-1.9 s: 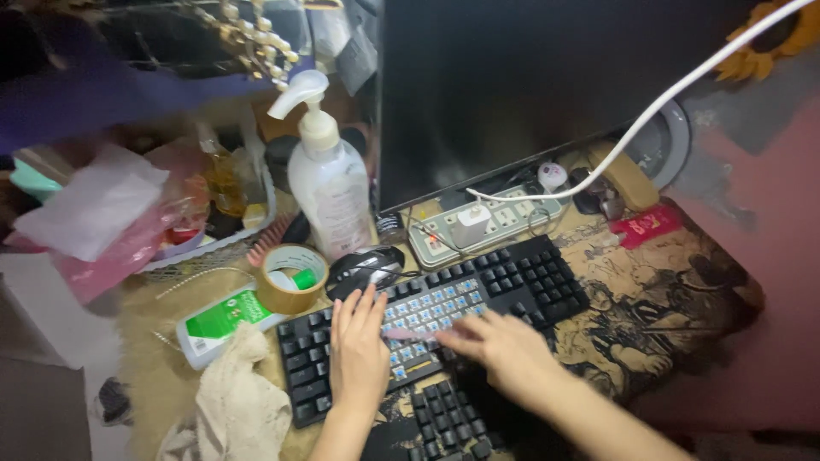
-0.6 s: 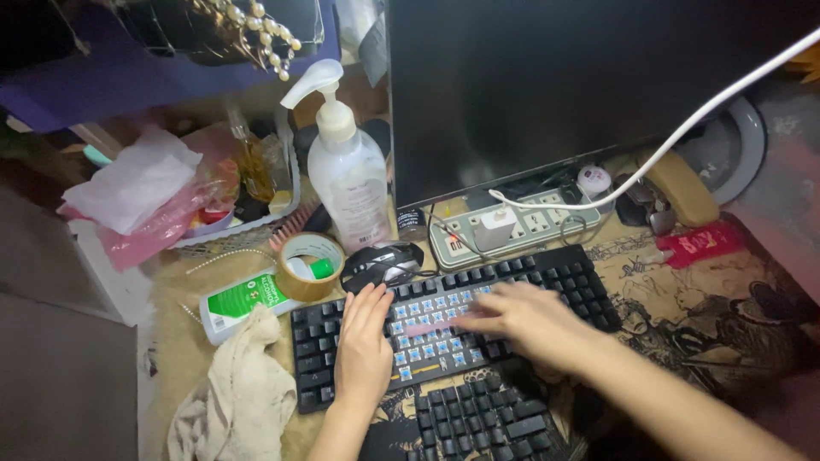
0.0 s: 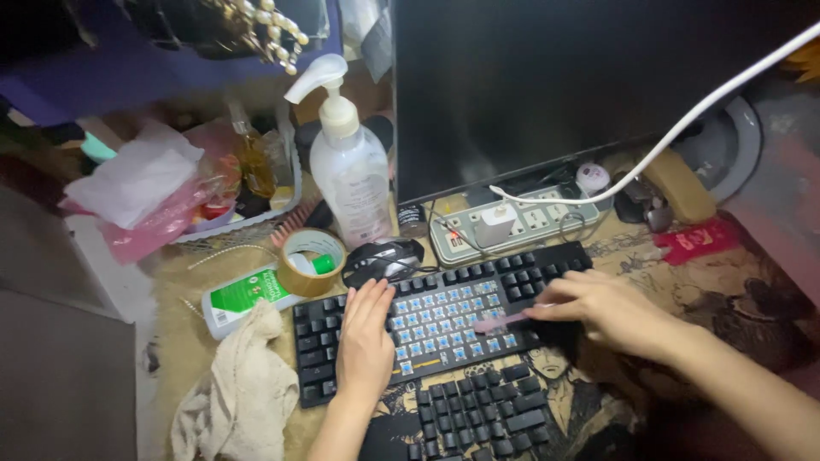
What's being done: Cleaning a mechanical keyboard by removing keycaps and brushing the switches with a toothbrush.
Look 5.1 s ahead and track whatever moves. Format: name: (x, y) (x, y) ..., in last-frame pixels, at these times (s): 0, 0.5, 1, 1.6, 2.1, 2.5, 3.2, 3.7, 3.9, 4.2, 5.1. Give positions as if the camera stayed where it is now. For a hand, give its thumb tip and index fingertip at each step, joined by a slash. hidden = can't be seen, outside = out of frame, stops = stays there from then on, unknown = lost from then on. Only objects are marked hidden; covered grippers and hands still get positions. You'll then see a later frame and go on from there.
pink toothbrush: (524, 316) (514, 319) (459, 354) (447, 362) (440, 391) (430, 371) (423, 361) (410, 377) (413, 360) (412, 382) (438, 376)
right hand: (581, 324)/(516, 312) (564, 329)/(505, 319) (470, 405)/(462, 350) (451, 407)/(445, 368) (444, 443)/(442, 390) (435, 428)/(431, 373) (417, 420)/(425, 373) (410, 433)/(418, 375) (407, 424)/(414, 376) (407, 446)/(413, 381) (440, 425)/(445, 365)

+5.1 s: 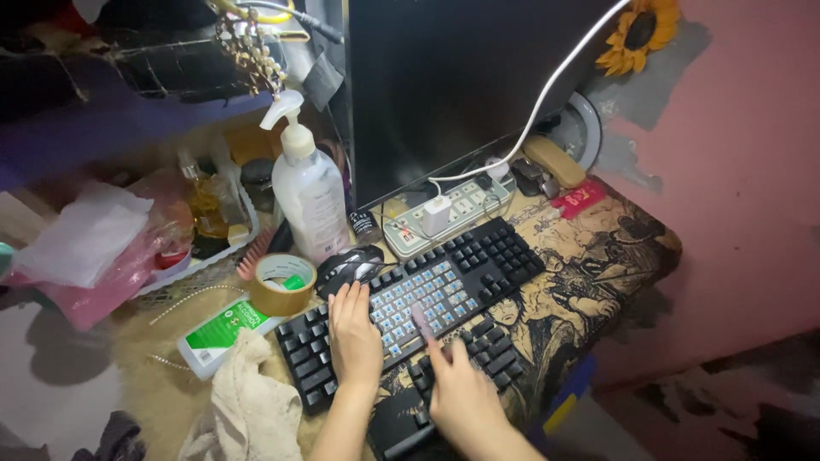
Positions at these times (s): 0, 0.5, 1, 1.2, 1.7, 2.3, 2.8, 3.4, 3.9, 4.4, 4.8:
pink toothbrush: (430, 341) (445, 345) (451, 322) (462, 346) (446, 339) (481, 330) (467, 325) (474, 325) (489, 325) (501, 326) (504, 322)
right hand: (443, 378)/(433, 331) (452, 379)/(443, 337) (461, 354)/(453, 317) (475, 383)/(455, 339) (465, 374)/(449, 337) (491, 365)/(469, 336) (484, 356)/(465, 322) (498, 372)/(475, 328) (507, 364)/(490, 330) (514, 362)/(494, 330) (519, 357)/(498, 326)

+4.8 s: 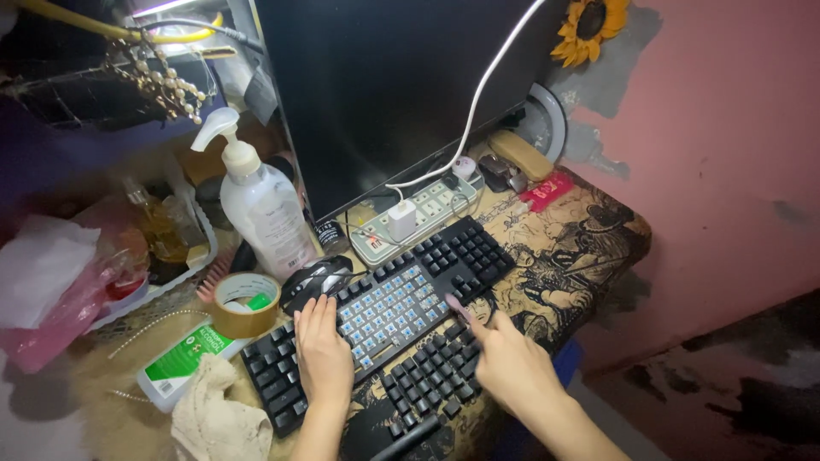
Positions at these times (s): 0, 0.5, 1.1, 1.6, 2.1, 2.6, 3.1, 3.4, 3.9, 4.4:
pink toothbrush: (473, 321) (469, 323) (436, 329) (415, 344) (424, 335) (453, 333) (482, 311) (473, 313) (460, 267) (452, 258)
left hand: (329, 328)/(330, 299) (329, 329)/(328, 299) (344, 331)/(335, 308) (346, 332)/(338, 311) (345, 331)/(338, 311) (344, 331)/(336, 311) (345, 331)/(337, 311) (348, 331)/(340, 308) (377, 307)/(372, 295) (373, 300)/(368, 290)
right hand: (489, 356)/(468, 327) (487, 356)/(474, 326) (478, 336)/(444, 319) (453, 348)/(408, 339) (473, 339)/(428, 320) (502, 350)/(454, 320) (522, 334)/(482, 306) (506, 325)/(478, 302) (498, 280)/(469, 256) (489, 267)/(458, 245)

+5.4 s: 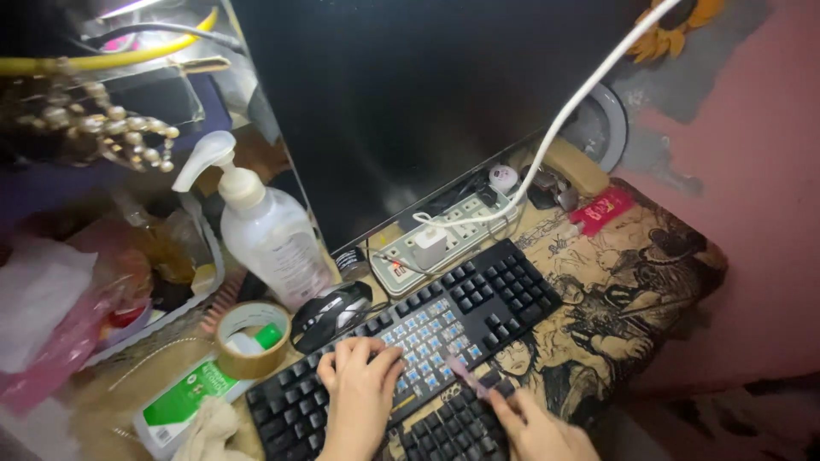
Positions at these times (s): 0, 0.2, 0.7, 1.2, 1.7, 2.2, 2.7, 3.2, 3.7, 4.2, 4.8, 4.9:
pink toothbrush: (483, 391) (468, 383) (489, 394) (473, 419) (440, 373) (423, 386) (393, 388) (396, 381) (463, 352) (467, 324) (442, 335) (453, 373)
left hand: (401, 368)/(398, 354) (400, 377)/(398, 361) (412, 336)/(424, 341) (375, 326)/(388, 347) (342, 364)/(328, 344) (304, 381)/(279, 358) (283, 390)/(272, 361) (283, 391)/(274, 361) (287, 391)/(280, 361) (293, 388)/(288, 358) (298, 385)/(297, 355) (299, 383)/(296, 352)
right hand: (513, 437)/(490, 388) (502, 432)/(477, 380) (501, 409)/(482, 374) (480, 414)/(446, 414) (456, 402)/(441, 362) (457, 445)/(434, 389) (430, 438)/(410, 386) (417, 430)/(391, 386) (481, 409)/(467, 353) (505, 360)/(468, 314) (497, 366)/(452, 328) (500, 418)/(462, 358)

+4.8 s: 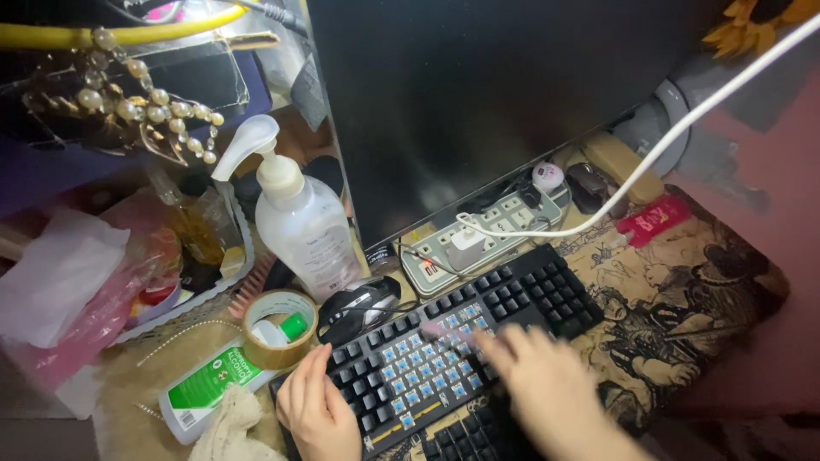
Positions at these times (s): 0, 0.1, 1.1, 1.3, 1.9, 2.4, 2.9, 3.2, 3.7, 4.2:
pink toothbrush: (471, 341) (479, 379) (597, 363) (596, 381) (619, 364) (650, 394) stops
left hand: (324, 379)/(324, 349) (324, 378)/(324, 346) (366, 386)/(363, 378) (405, 410)/(392, 376) (398, 429)/(388, 399) (373, 440)/(372, 426) (381, 416)/(372, 392) (373, 413)/(364, 394) (378, 388)/(374, 367) (114, 443)/(134, 421)
right hand: (530, 381)/(484, 336) (527, 433)/(490, 367) (643, 394)/(607, 348) (621, 380)/(605, 357) (602, 366)/(582, 339) (563, 360)/(554, 334) (468, 326)/(482, 321) (482, 298)/(484, 295) (406, 365)/(391, 352) outside/(136, 457)

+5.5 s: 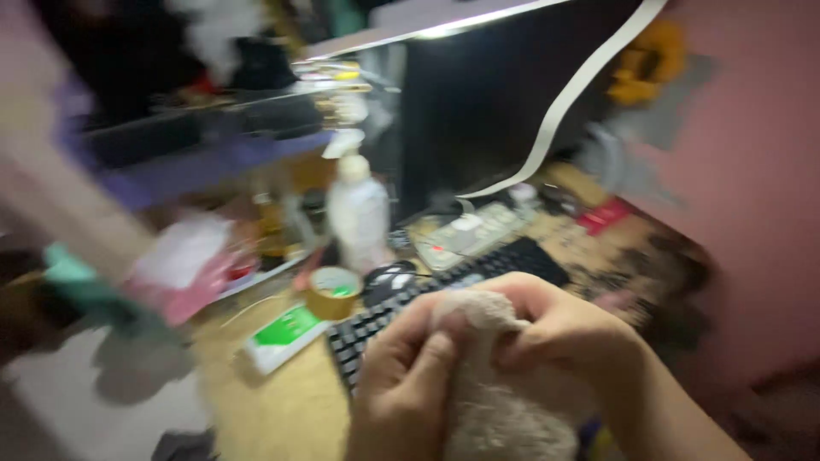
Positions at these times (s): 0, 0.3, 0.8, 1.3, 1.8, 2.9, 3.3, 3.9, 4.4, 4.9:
cream cleaning cloth: (497, 384) (666, 460) outside outside outside outside outside outside outside outside
black spacebar keycap: hidden (487, 423) (475, 425) (469, 437) (510, 452) outside outside outside (518, 459) outside
left hand: (455, 325)/(479, 308) (620, 390)/(631, 380) outside/(470, 426) outside/(434, 440) outside/(465, 458) (454, 449)/(450, 431) (484, 436)/(493, 433) (504, 450)/(511, 447) (503, 449)/(515, 446) outside
right hand: (504, 360)/(446, 332) (683, 418)/(613, 394) outside/(545, 458) outside/(521, 460) outside outside outside outside outside outside/(614, 457)

